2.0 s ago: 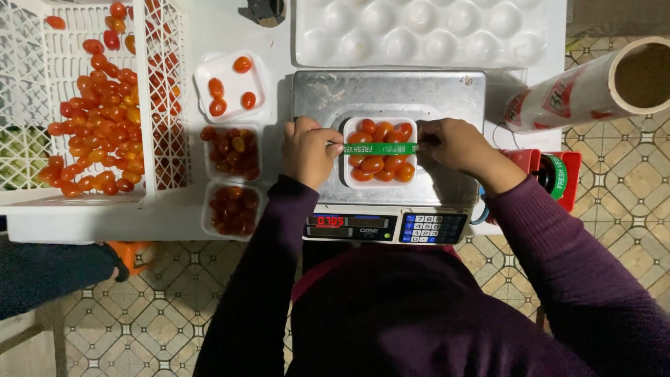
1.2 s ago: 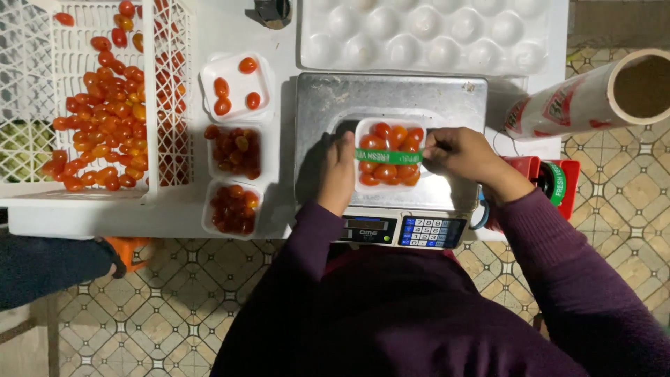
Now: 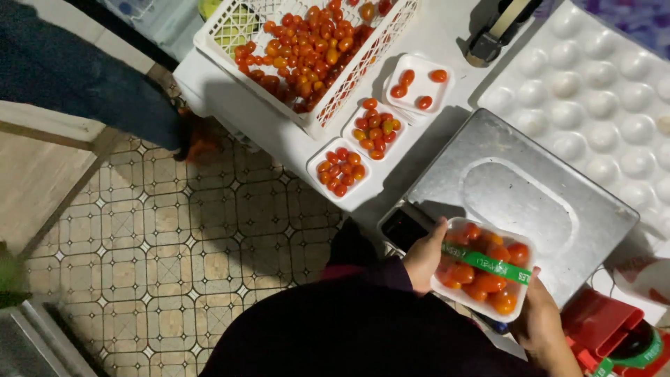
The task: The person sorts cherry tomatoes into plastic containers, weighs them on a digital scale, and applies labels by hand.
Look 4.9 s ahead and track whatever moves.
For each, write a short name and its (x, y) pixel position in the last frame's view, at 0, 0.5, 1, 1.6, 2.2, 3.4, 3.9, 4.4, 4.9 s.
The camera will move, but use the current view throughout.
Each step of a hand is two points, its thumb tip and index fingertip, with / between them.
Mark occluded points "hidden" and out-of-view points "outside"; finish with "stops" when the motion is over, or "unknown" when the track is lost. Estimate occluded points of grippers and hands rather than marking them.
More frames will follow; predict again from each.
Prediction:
wrapped tomato pack with green label: (483, 268) (502, 204) (520, 81) (530, 105) stops
white foam tray: (419, 86) (419, 86) (419, 86) (419, 86) (419, 86) (419, 86) (417, 83) (483, 164) (531, 216)
left hand: (443, 216)/(456, 237) (415, 180)/(437, 192) (279, 178)/(292, 182) (309, 156)/(313, 155) (304, 164)/(305, 161) (312, 173)/(314, 170) (304, 155)/(305, 159) (346, 170)/(353, 166) (459, 201)/(468, 190)
right hand: (535, 267)/(492, 257) (531, 194)/(528, 186) (532, 58)/(528, 65) (467, 114)/(474, 102) (430, 121)/(439, 112) (406, 140)/(431, 125) (438, 112)/(437, 112) (488, 200)/(496, 200) (552, 254)/(566, 257)

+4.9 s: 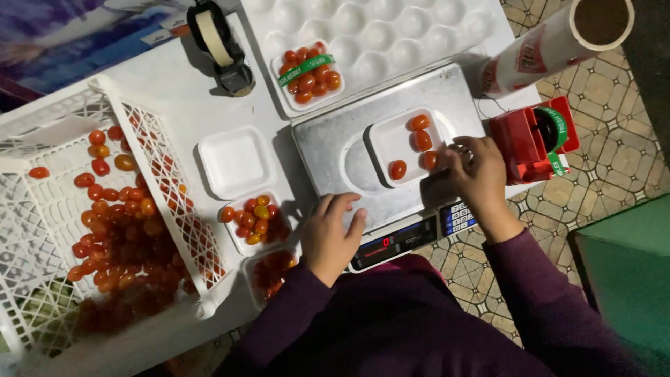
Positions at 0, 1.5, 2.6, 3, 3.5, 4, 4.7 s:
red cherry tomato: (421, 139) (421, 139) (421, 139) (421, 139) (427, 141) (453, 147) (435, 156)
red cherry tomato: (398, 169) (383, 145) (393, 150) (393, 150) (393, 151) (400, 151) (389, 155)
left hand: (364, 212)/(358, 199) (396, 141)/(402, 132) (384, 178)/(365, 151) (377, 179)/(361, 152) (392, 167)/(386, 142) (400, 161)/(402, 140) (315, 203)/(314, 188)
right hand: (449, 153)/(457, 142) (443, 167)/(433, 151) (502, 155)/(496, 145) (464, 165)/(457, 162) (427, 152)/(428, 138) (461, 147)/(446, 133) (444, 157)/(438, 147)

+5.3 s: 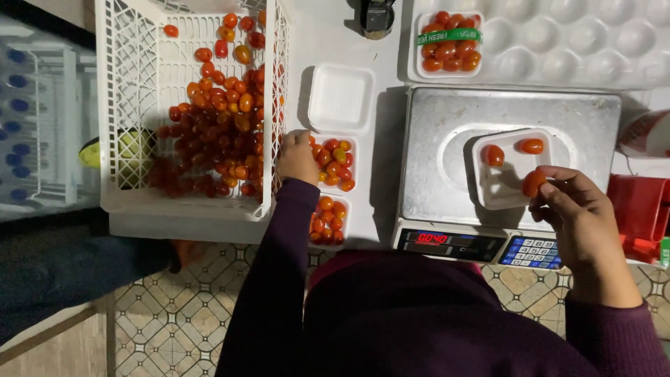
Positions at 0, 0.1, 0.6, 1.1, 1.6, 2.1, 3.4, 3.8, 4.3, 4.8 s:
red cherry tomato: (534, 183) (535, 187) (520, 185) (519, 186) (518, 187) (477, 190) (464, 202) (452, 209) (466, 213) (457, 213)
left hand: (302, 153)/(310, 133) (301, 162)/(306, 132) (318, 159)/(319, 143) (308, 153)/(310, 139) (323, 175)/(312, 159) (321, 171)/(330, 162) (310, 176)/(308, 168) (326, 185)/(312, 184) (326, 187)/(319, 180) (322, 189)/(318, 176)
right hand: (543, 190)/(541, 174) (544, 194)/(543, 179) (530, 190)/(527, 177) (529, 192)/(529, 179) (527, 192)/(526, 180) (478, 206)/(469, 185) (470, 218)/(471, 203) (462, 213)/(455, 195) (480, 219)/(457, 201) (480, 212)/(451, 195)

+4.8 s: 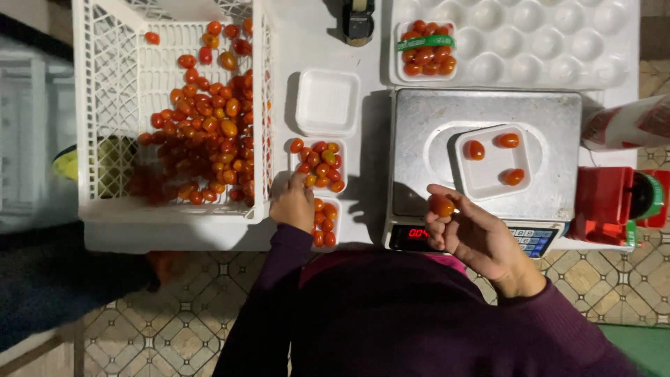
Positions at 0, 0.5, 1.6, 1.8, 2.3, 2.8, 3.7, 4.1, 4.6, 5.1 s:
white foam tray: (493, 161) (493, 161) (493, 161) (493, 161) (493, 161) (493, 161) (494, 163) (523, 160) (529, 161) (529, 161)
white foam tray full of tomatoes: (317, 224) (317, 224) (303, 227) (302, 228) (316, 222) (315, 223) (316, 224) (325, 225) (433, 171) (437, 161)
red cherry tomato: (441, 205) (442, 196) (380, 191) (347, 198) (456, 173) (491, 170) (499, 168) stops
left hand: (308, 192)/(303, 180) (288, 241)/(287, 225) (285, 229)/(295, 220) (287, 230)/(296, 221) (309, 219)/(303, 204) (303, 225)/(297, 206) (289, 231)/(291, 226) (292, 232)/(292, 226) (395, 174)/(395, 169) (402, 166)/(396, 158)
right hand: (462, 202)/(434, 187) (432, 206)/(416, 189) (349, 215)/(354, 189) (319, 219)/(319, 198) (430, 188)/(439, 165) (481, 187)/(488, 162) (526, 175)/(528, 164) (555, 170)/(557, 164) (583, 190)/(584, 182) (544, 195)/(542, 185)

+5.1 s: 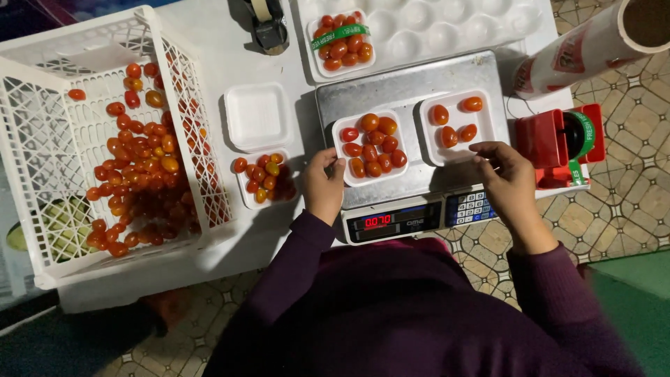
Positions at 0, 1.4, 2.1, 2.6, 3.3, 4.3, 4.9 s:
red cherry tomato: (439, 114) (439, 114) (445, 113) (392, 140) hidden hidden hidden
red cherry tomato: (472, 104) (472, 104) (472, 104) (472, 104) (404, 145) hidden hidden
orange-red cherry tomato: (387, 126) (400, 123) (387, 127) stops
left hand: (341, 160)/(335, 153) (324, 212)/(324, 201) (324, 211)/(325, 202) (321, 215)/(321, 204) (324, 216)/(324, 207) (323, 218)/(324, 208) (314, 220)/(314, 209)
right hand: (476, 157)/(472, 147) (410, 123)/(406, 122) (440, 126)/(445, 107) (372, 140)/(378, 126) (402, 161)/(397, 135) (362, 173)/(356, 157) (472, 137)/(473, 126)

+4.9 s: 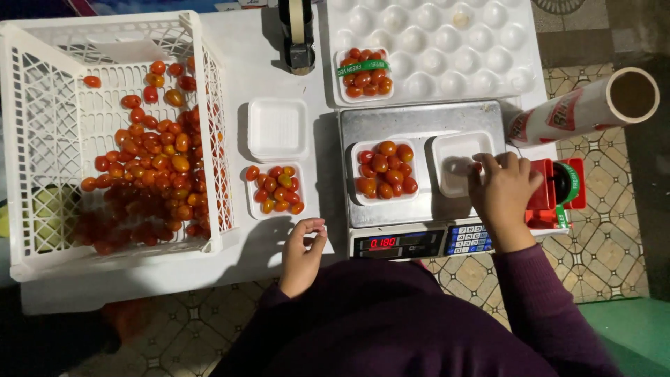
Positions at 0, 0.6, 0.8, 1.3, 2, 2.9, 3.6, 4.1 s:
red cherry tomato: (476, 168) (415, 169) (404, 158) (404, 155) hidden hidden hidden hidden
orange-red cherry tomato: (366, 186) (365, 184) (365, 184) (371, 178) (388, 209) (365, 212) (363, 215) (359, 212)
left hand: (323, 232)/(324, 222) (370, 198)/(354, 179) (366, 196)/(354, 179) (377, 193)/(370, 165) (392, 206)/(384, 202) (367, 209)/(362, 209) (366, 212)/(360, 210) (363, 210)/(356, 208)
right hand: (477, 170)/(479, 161) (416, 180)/(418, 163) (404, 167)/(405, 151) (409, 163)/(405, 146) (399, 212)/(394, 197) (407, 166)/(401, 152) (406, 164)/(398, 150) (415, 154)/(410, 148)

